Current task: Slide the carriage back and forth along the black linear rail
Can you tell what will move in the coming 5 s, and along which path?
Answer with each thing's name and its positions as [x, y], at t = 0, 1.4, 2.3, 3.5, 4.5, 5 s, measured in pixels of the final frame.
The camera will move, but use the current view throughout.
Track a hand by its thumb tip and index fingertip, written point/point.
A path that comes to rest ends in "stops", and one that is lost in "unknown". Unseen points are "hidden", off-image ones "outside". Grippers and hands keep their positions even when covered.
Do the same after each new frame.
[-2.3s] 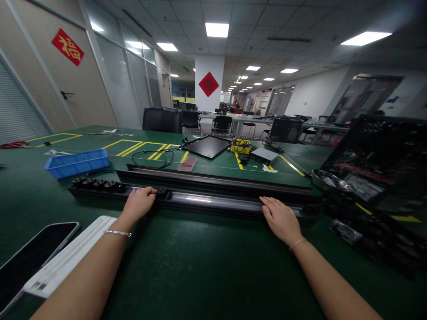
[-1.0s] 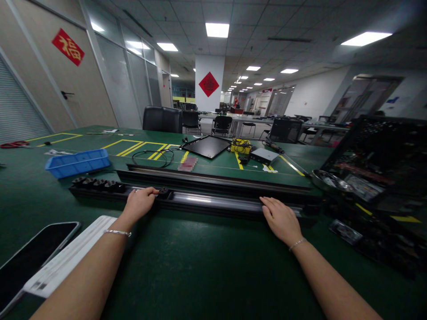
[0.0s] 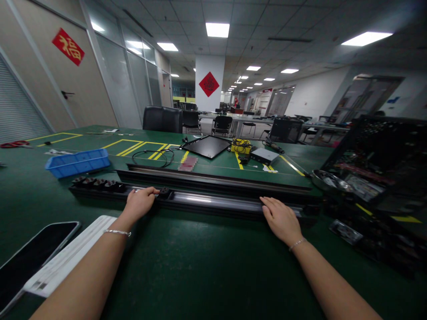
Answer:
left hand: [151, 194]/[160, 194] [154, 194]/[161, 195] [156, 194]/[164, 196] [157, 194]/[165, 195] stops

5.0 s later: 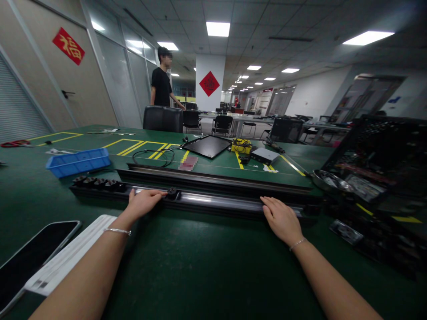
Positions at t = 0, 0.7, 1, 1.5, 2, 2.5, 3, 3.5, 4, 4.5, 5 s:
left hand: [161, 194]/[168, 195] [164, 199]/[170, 196] [164, 198]/[170, 196] [165, 197]/[170, 196] [167, 199]/[173, 196] stops

